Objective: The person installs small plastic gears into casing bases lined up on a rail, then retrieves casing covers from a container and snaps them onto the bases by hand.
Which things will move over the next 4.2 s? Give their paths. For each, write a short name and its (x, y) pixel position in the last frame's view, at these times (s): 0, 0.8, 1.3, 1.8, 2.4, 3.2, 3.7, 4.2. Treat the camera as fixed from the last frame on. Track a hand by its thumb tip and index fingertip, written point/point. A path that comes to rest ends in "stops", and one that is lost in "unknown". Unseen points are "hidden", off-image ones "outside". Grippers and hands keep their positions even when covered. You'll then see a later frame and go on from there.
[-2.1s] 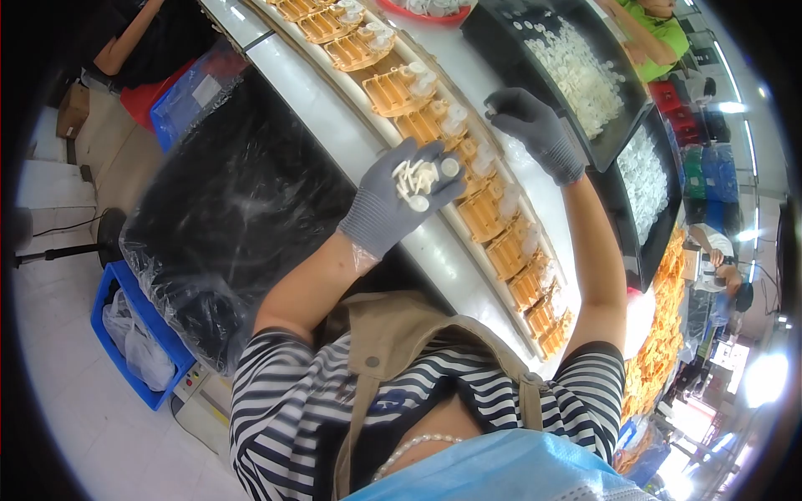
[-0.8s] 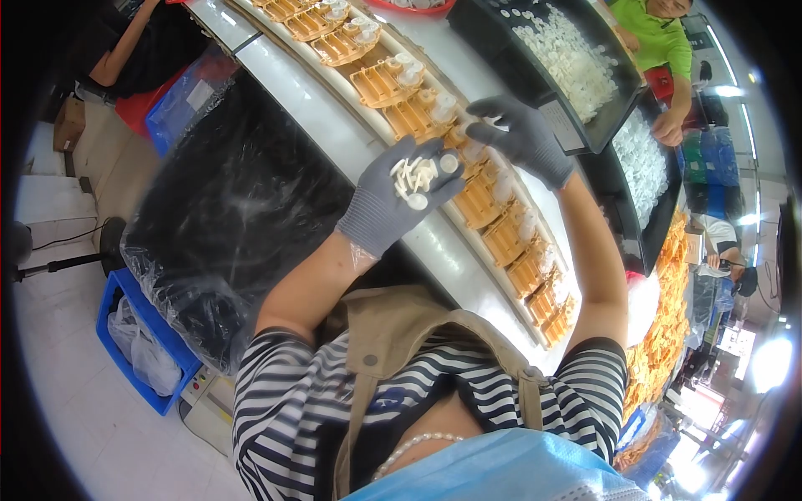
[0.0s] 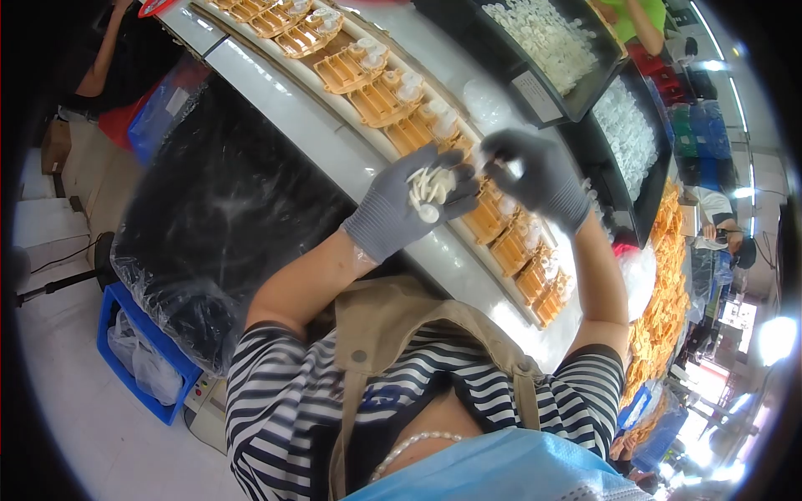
handful of small white gears: (430, 189) (423, 188) (429, 188) (456, 206) (468, 222) (463, 222) (467, 222) (481, 226)
small white gear: hidden hidden hidden (479, 199) (513, 199) (509, 186) (510, 194) hidden
left hand: (427, 147)/(458, 156) (421, 145)/(449, 155) (427, 143)/(457, 154) (464, 171)/(486, 175) (471, 183)/(498, 195) (468, 183)/(492, 196) (468, 181)/(493, 195) (478, 186)/(510, 199)
right hand: (493, 167)/(487, 150) (481, 152)/(473, 133) (481, 154)/(482, 128) (486, 210)/(483, 186) (521, 211)/(520, 192) (513, 194)/(509, 175) (513, 206)/(520, 183) (517, 248)/(516, 234)

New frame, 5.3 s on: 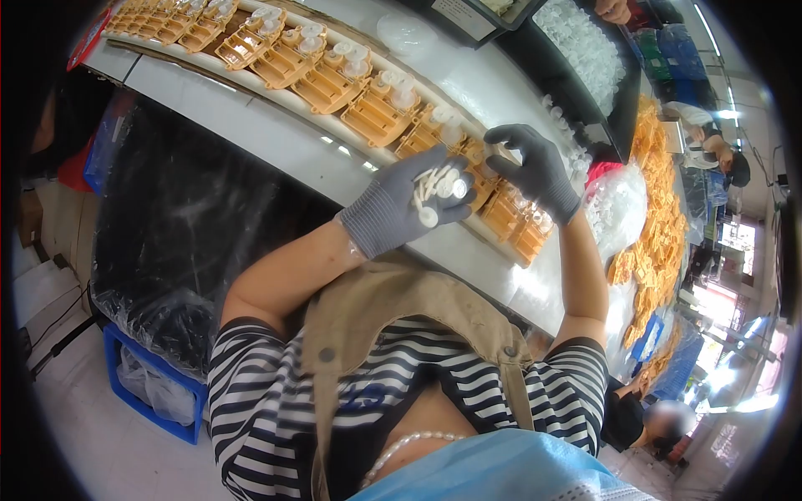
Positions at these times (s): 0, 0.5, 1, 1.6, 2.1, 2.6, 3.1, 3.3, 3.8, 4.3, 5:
handful of small white gears: (439, 190) (439, 189) (447, 186) (476, 201) (463, 199) (461, 198) (478, 202) (481, 206) (503, 218) (485, 209) (477, 206)
small white gear: hidden hidden (472, 182) (532, 191) (527, 185) (520, 182) hidden hidden hidden hidden hidden
small white gear: hidden hidden hidden hidden hidden hidden hidden hidden (526, 207) (557, 218) (553, 213)
left hand: (433, 146)/(462, 165) (432, 148)/(462, 164) (449, 153)/(470, 157) (481, 158)/(509, 174) (469, 156)/(493, 176) (469, 155)/(492, 175) (474, 158)/(508, 175) (482, 164)/(511, 181) (518, 182)/(533, 191) (500, 174)/(517, 186) (491, 173)/(509, 184)
right hand: (495, 159)/(491, 139) (484, 162)/(486, 135) (476, 201)/(483, 171) (533, 198)/(546, 167) (532, 191)/(536, 168) (520, 192)/(526, 172) (505, 224)/(512, 200) (500, 226)/(508, 211) (530, 242)/(543, 232) (553, 225)/(559, 210) (547, 222)/(555, 206)

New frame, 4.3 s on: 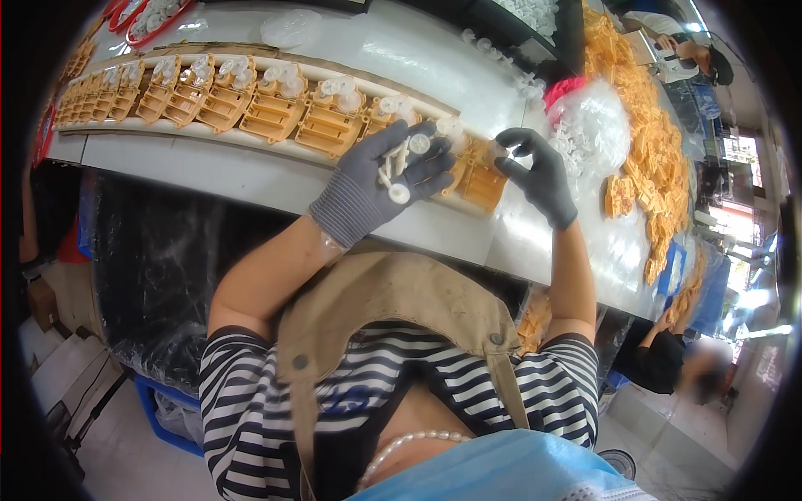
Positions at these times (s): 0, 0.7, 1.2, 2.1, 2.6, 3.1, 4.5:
handful of small white gears: (400, 164) (390, 164) (387, 165) (308, 13) hidden hidden hidden
small white gear: (505, 152) (498, 148) (499, 148) (495, 147) (488, 140) (480, 132) hidden
left hand: (400, 121)/(433, 128) (391, 124)/(424, 129) (387, 124)/(418, 130) outside unknown

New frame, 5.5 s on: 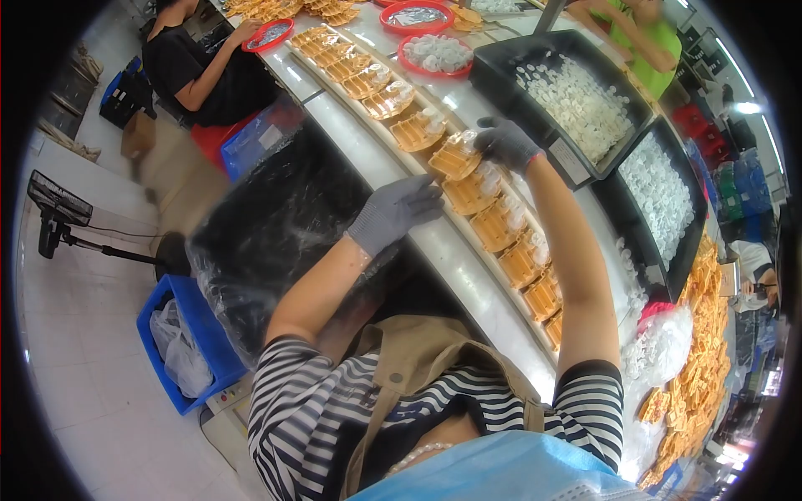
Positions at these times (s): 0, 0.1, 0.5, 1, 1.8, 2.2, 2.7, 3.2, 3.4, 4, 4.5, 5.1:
orange casing base with gears: (456, 155) (458, 154) (432, 152) (322, 113) (294, 87) stops
orange casing base with gears: (419, 129) (419, 129) (419, 129) (419, 129) (419, 129) (419, 129) (419, 129) (419, 129) (419, 129) (456, 157) (490, 191) (490, 191)
left hand: (413, 181)/(430, 177) (421, 182)/(437, 179) (418, 166)/(428, 157) (315, 128)/(319, 119) (297, 92)/(295, 91) (286, 86)/(287, 89) (266, 86)/(280, 84) (348, 80)/(334, 63) (419, 122)/(416, 93) (464, 174)/(462, 145) (539, 272)/(555, 241) (560, 384)/(587, 368)
right hand: (476, 142)/(476, 126) (483, 143)/(481, 126) (460, 136)/(457, 114) (457, 131)/(458, 110) (598, 243)/(595, 220) (603, 253)/(600, 229) (599, 255)/(597, 231) (609, 277)/(609, 257) (619, 307)/(619, 286) (612, 385)/(616, 370) (595, 438)/(593, 430) (504, 489)/(502, 489)

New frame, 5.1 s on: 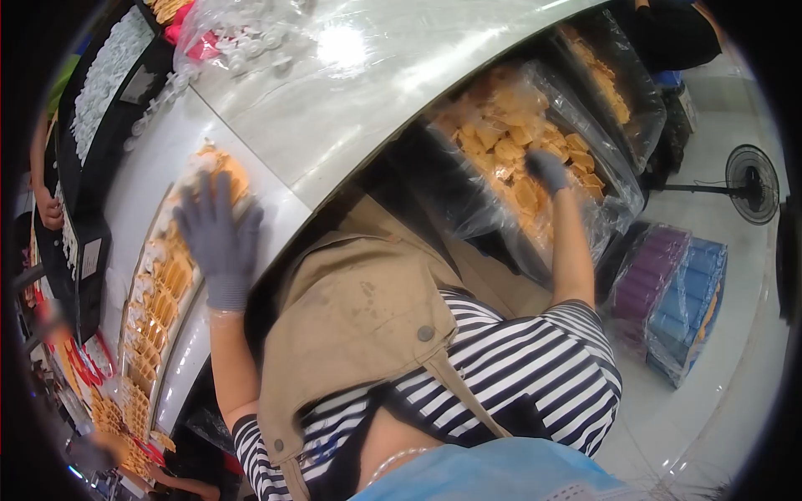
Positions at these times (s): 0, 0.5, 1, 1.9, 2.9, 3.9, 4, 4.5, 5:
orange casing cover: hidden hidden hidden (205, 175) (207, 172) (192, 169) (200, 146) (202, 178) (195, 182)
left hand: (256, 207)/(223, 173) (255, 196)/(222, 163) (254, 202)/(220, 174) (234, 224)/(183, 203) (241, 222)/(203, 195) (218, 229)/(178, 205) (219, 232)/(177, 212) (231, 217)/(183, 193) (223, 215)/(183, 191)
right hand: (526, 154)/(526, 157) (506, 148)/(517, 143) (512, 165)/(521, 148) (214, 171)/(231, 165) (209, 167)/(218, 151) (199, 148)/(222, 153) (210, 130)/(232, 137) (207, 168)/(226, 170) (206, 161)/(226, 165)

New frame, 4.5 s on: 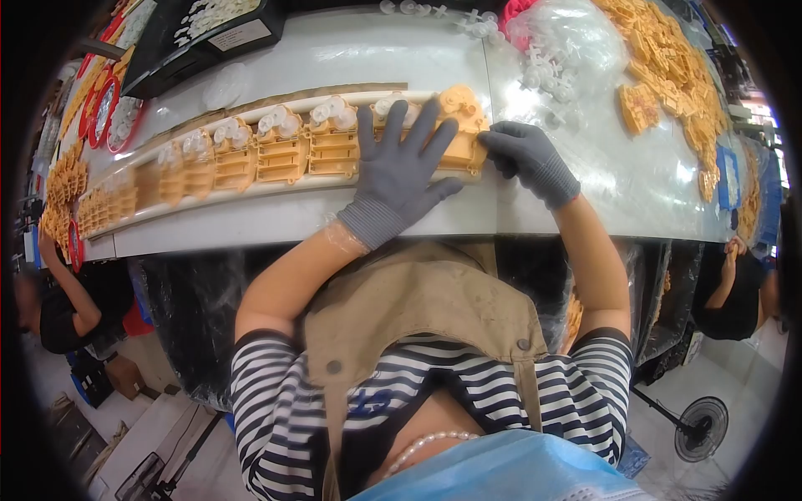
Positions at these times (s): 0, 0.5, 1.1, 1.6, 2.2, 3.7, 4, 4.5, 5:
orange casing base with gears: (459, 148) (459, 148) (459, 148) (491, 158) (523, 192) (556, 216) (586, 195) (610, 132) (610, 132)
orange casing cover: (461, 129) (469, 131) (464, 133) (494, 152) (524, 188) (560, 214) (588, 194) (609, 129) (609, 129)
left hand: (454, 182)/(445, 122) (466, 179)/(461, 126) (459, 184)/(452, 132) (497, 155)/(489, 115) (540, 216)/(540, 167) (584, 233)/(572, 183) (608, 188)/(596, 173) (604, 159)/(594, 120) (381, 181)/(377, 147)
right hand: (483, 133)/(482, 147) (496, 133)/(495, 149) (487, 132)/(487, 109) (521, 175)/(516, 128) (574, 158)/(552, 167) (577, 203)/(556, 190) (617, 255)/(619, 243) (569, 277)/(565, 275) (554, 267)/(550, 254)

